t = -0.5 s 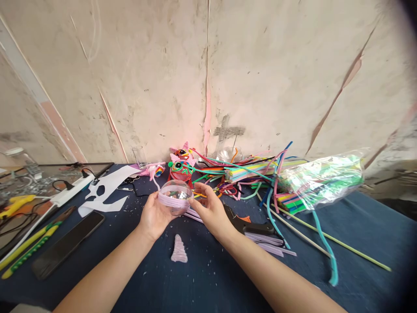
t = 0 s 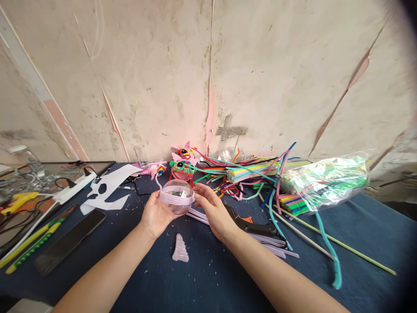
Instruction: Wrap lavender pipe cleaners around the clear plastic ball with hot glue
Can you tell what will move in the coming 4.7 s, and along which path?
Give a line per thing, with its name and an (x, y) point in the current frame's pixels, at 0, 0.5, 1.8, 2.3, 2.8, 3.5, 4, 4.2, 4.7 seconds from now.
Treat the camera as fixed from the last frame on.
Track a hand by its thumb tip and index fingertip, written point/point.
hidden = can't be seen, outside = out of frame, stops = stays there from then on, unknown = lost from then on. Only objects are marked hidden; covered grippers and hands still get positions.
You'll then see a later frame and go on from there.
clear plastic ball wrapped with lavender pipe cleaners: (177, 197) (176, 196) (181, 201) (183, 202) stops
left hand: (166, 190)/(176, 185) (165, 190)/(178, 186) (179, 204)/(172, 190) (164, 194)/(170, 190) (166, 188)/(164, 200) (178, 198)/(172, 194) (177, 195)/(171, 195) (176, 196)/(171, 195) (179, 199)/(171, 195)
right hand: (194, 193)/(193, 186) (198, 192)/(197, 189) (184, 210)/(189, 187) (185, 208)/(190, 188) (187, 205)/(192, 188) (183, 209)/(190, 190) (182, 212)/(188, 192) (182, 211)/(188, 191) (181, 215)/(186, 192)

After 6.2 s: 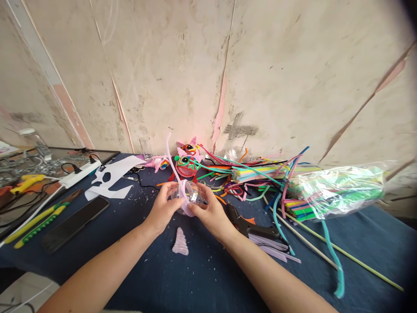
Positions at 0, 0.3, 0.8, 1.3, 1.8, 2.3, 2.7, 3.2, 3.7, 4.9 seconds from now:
clear plastic ball wrapped with lavender pipe cleaners: (186, 197) (186, 197) (186, 196) (186, 195) (183, 192) (179, 188) (183, 192) (183, 193) (183, 196) (181, 190)
left hand: (185, 198)/(180, 185) (187, 201)/(182, 184) (185, 201)/(178, 184) (183, 201)/(177, 182) (183, 202)/(176, 180) (178, 200)/(176, 176) (180, 205)/(183, 182) (179, 189)/(175, 181) (182, 190)/(177, 185) (172, 181)/(181, 182)
right hand: (189, 204)/(195, 184) (189, 205)/(194, 185) (187, 207)/(195, 185) (187, 207)/(194, 184) (194, 197)/(198, 181) (224, 175)/(216, 177) (221, 177)/(213, 182) (189, 202)/(191, 179) (190, 208)/(190, 183) (200, 193)/(203, 180)

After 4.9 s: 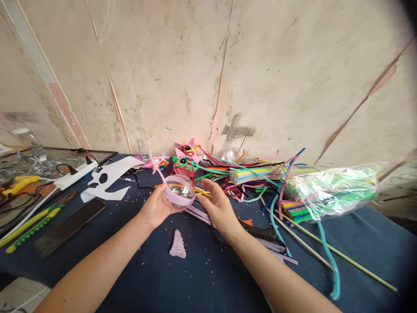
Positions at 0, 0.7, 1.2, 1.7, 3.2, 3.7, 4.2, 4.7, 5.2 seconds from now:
left hand: (170, 183)/(179, 184) (163, 181)/(179, 180) (171, 187)/(186, 185) (171, 187)/(186, 185) (169, 184)/(187, 186) (166, 183)/(185, 188) (174, 187)/(187, 186) (175, 187)/(187, 184) (174, 188)/(188, 188)
right hand: (197, 195)/(200, 181) (198, 195)/(200, 202) (195, 198)/(195, 190) (196, 198)/(197, 187) (199, 193)/(196, 188) (207, 187)/(205, 200) (190, 203)/(199, 184) stops

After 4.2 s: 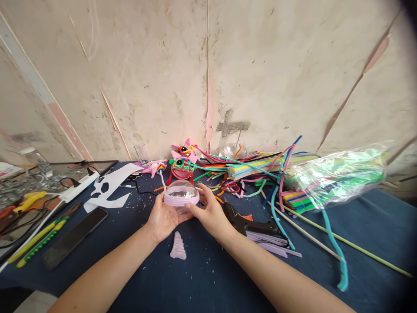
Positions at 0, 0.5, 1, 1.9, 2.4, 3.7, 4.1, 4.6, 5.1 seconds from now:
right hand: (185, 204)/(195, 184) (186, 206)/(195, 184) (185, 205)/(195, 185) (187, 206)/(189, 186) (188, 207)/(190, 182) (189, 205)/(200, 207) stops

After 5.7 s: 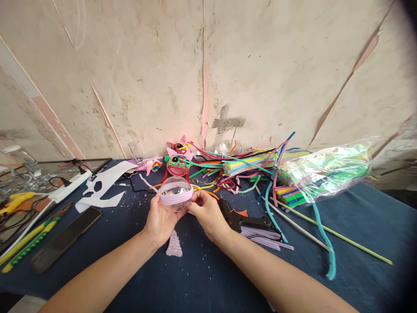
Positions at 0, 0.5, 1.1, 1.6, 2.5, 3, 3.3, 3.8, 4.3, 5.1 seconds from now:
clear plastic ball wrapped with lavender pipe cleaners: (175, 193) (170, 192) (174, 198) (173, 199) (175, 198) (177, 200) (175, 199) (166, 192) (171, 196) (169, 196)
black hot glue gun: (238, 218) (238, 218) (238, 218) (238, 218) (238, 218) (238, 218) (238, 218) (238, 218) (227, 213) (207, 204)
left hand: (165, 191)/(176, 182) (172, 200)/(161, 182) (179, 212)/(173, 187) (176, 209)/(171, 185) (180, 211)/(172, 184) (179, 213)/(174, 185) (176, 211)/(173, 184) (171, 207)/(158, 186) (173, 211)/(161, 192) (166, 210)/(162, 179)
right hand: (187, 203)/(192, 202) (192, 194)/(193, 188) (182, 205)/(182, 206) (183, 203)/(182, 203) (187, 195)/(188, 200) (186, 196)/(188, 201) (184, 201)/(185, 200) (232, 171)/(229, 168) unknown

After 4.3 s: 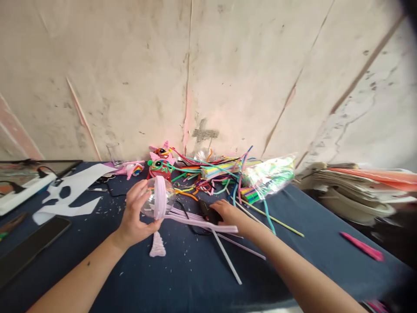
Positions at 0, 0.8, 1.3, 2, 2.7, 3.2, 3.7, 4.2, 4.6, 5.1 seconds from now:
black hot glue gun: (208, 208) (196, 200) (191, 213) (191, 213) (191, 214) (191, 213) (194, 209) (193, 213) stops
left hand: (159, 212)/(151, 193) (154, 211)/(149, 182) (156, 213)/(152, 182) (158, 212)/(153, 181) stops

